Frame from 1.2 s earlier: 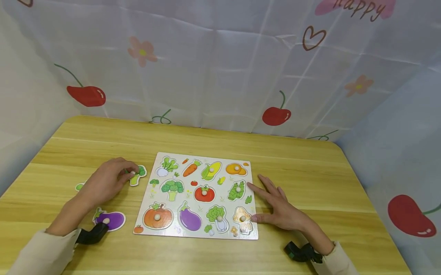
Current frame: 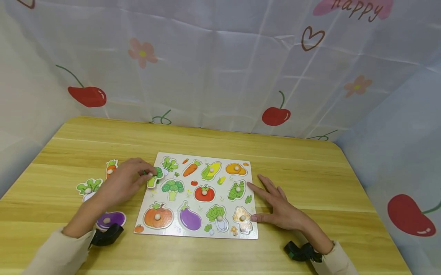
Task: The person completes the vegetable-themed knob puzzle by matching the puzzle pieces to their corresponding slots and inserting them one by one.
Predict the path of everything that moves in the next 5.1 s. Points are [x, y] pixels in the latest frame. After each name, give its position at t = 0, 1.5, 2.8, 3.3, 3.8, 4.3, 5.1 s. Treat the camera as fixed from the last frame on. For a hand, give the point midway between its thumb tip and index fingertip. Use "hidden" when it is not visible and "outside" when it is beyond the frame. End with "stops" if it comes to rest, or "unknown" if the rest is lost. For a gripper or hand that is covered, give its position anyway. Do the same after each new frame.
green broccoli puzzle piece: [154, 176] [172, 187] stops
left hand: [155, 177] [174, 188] [173, 184] [154, 175] [125, 171] [114, 176] [114, 175]

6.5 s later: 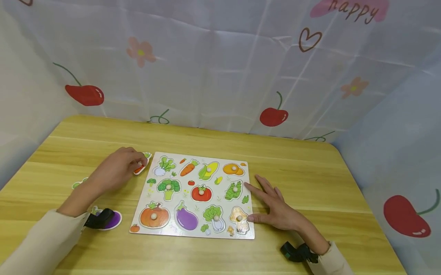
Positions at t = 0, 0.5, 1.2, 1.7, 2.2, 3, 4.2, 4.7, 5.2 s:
orange carrot puzzle piece: [141, 163] [159, 163] [186, 168] stops
left hand: [143, 167] [162, 166] [187, 170] [190, 171] [190, 171] [191, 171] [158, 165] [129, 171] [98, 181]

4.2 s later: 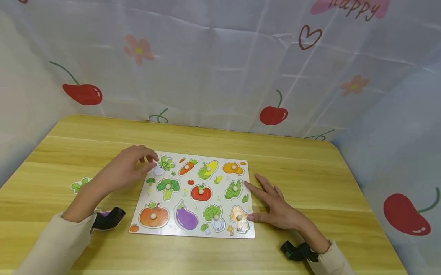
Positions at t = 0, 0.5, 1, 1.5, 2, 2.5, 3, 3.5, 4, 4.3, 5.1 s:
white radish puzzle piece with green leaves: [82, 186] [82, 186] [82, 186] [82, 186] [86, 191] [86, 190] [89, 191] [94, 187] [103, 180] [117, 174] [150, 167]
left hand: [158, 165] [128, 171] [97, 181] [88, 182] [86, 187] [87, 190] [90, 190] [95, 187] [103, 180] [117, 175] [151, 169]

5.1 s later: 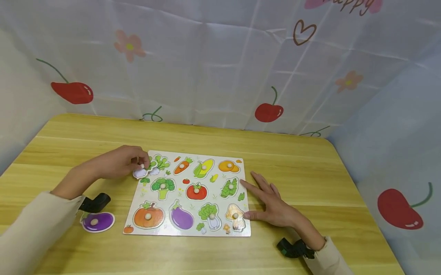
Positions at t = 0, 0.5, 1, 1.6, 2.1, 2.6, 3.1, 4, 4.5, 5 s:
white radish puzzle piece with green leaves: [143, 167] [154, 163] stops
left hand: [145, 169] [156, 164] [159, 165] [159, 166] [161, 167] [156, 166] [143, 173] [102, 213] [98, 219] [100, 223]

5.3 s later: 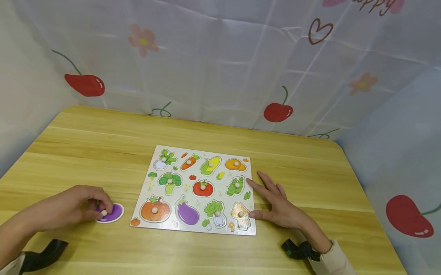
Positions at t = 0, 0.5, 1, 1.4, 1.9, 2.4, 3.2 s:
purple eggplant puzzle piece: [107, 212] [110, 210] [119, 206] [133, 204] [158, 204] [178, 207] [186, 215]
left hand: [109, 215] [113, 214] [122, 209] [136, 208] [162, 208] [180, 210] [189, 217]

